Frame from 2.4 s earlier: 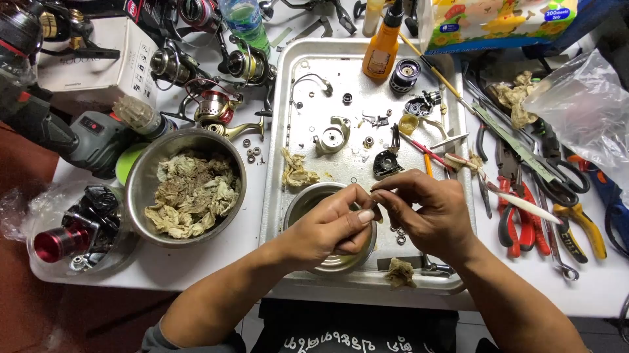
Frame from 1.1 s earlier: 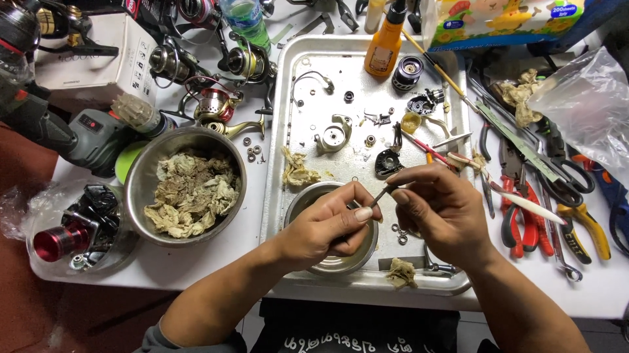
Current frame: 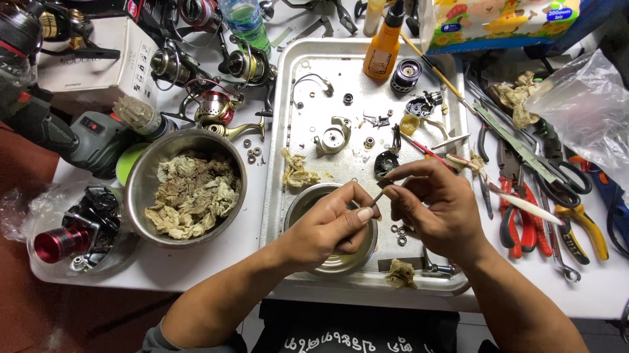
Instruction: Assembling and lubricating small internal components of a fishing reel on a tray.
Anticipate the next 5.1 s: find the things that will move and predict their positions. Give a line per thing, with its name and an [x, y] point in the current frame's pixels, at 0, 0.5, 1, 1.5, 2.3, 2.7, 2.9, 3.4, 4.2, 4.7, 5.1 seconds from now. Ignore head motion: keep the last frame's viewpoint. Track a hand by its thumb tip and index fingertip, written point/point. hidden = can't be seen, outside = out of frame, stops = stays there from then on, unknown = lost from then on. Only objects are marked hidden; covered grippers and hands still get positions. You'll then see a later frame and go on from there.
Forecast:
right hand: [386, 192]/[383, 177] [382, 194]/[384, 186] stops

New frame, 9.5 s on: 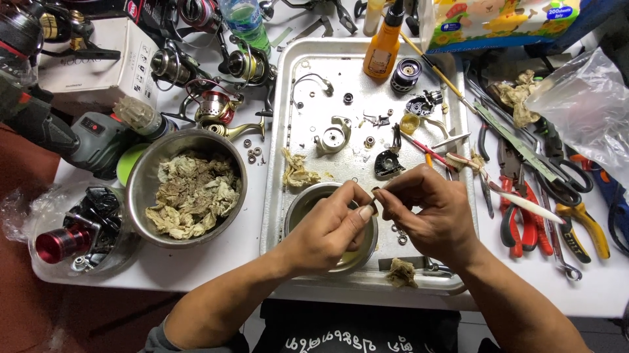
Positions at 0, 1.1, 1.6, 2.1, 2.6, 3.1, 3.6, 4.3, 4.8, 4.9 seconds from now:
small dark sandpaper piece: [376, 189] [373, 191] [388, 183] [375, 190] stops
right hand: [380, 193]/[383, 190] [376, 192]/[379, 189] [400, 188]/[398, 172] [381, 194]/[380, 183] [380, 195]/[382, 190] stops

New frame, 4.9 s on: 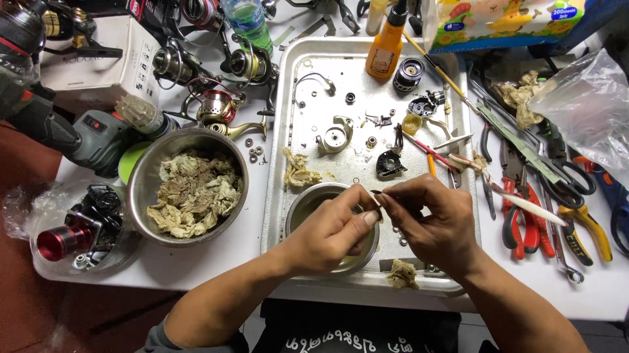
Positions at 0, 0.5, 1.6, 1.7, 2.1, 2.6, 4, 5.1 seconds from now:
small dark sandpaper piece: [376, 192] [378, 192] [376, 192] [377, 192] [377, 191] [376, 191] [375, 189] [422, 168]
right hand: [382, 196]/[383, 192] [384, 195]/[386, 191] [381, 197]/[382, 194] [383, 198]/[384, 194] [382, 197]/[383, 195] [383, 195]/[384, 193] [383, 193]/[384, 189] [427, 172]/[435, 167]

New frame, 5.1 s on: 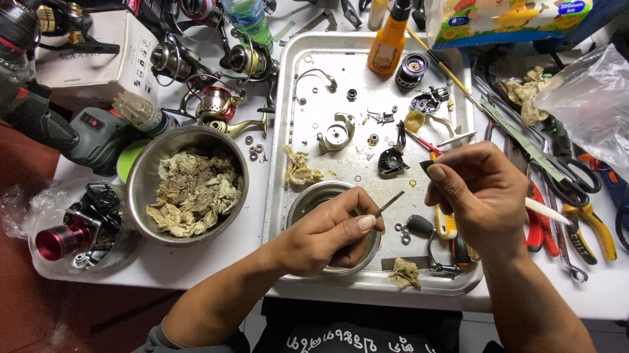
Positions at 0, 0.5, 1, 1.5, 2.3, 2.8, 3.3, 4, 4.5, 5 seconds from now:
thin metal reel shaft: [390, 202] [379, 207] [380, 208] [378, 205] [381, 213] [382, 214] [388, 197] [381, 201] [380, 206] [380, 206]
small dark sandpaper piece: [427, 167] [379, 195] [379, 195] [379, 194] [378, 194] [378, 193] [412, 180] [388, 191] [379, 195] [380, 196]
left hand: [369, 222]/[379, 232] [372, 217]/[382, 223] [375, 218]/[383, 222] [371, 215]/[379, 221] [377, 222]/[385, 226] [378, 222]/[384, 227] [372, 213]/[384, 223] [368, 208]/[383, 225] [372, 214]/[386, 228] [371, 215]/[385, 229]
right hand: [432, 171]/[440, 166] [384, 198]/[386, 194] [384, 197]/[385, 194] [384, 197]/[386, 194] [383, 197]/[384, 195] [386, 196]/[387, 194] [416, 184]/[420, 176] [392, 195]/[397, 189] [385, 199]/[385, 194] [386, 198]/[388, 196]

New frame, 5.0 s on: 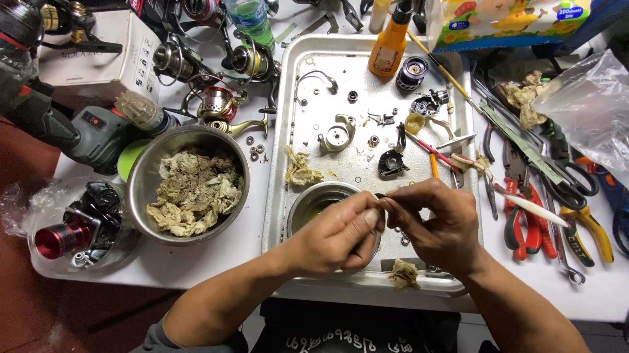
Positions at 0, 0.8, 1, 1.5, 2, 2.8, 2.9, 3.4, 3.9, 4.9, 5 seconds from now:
thin metal reel shaft: [380, 206] [380, 205] [386, 193] [387, 193] [387, 194] [381, 205] [382, 208] [382, 209] [381, 206] [381, 207] [380, 200]

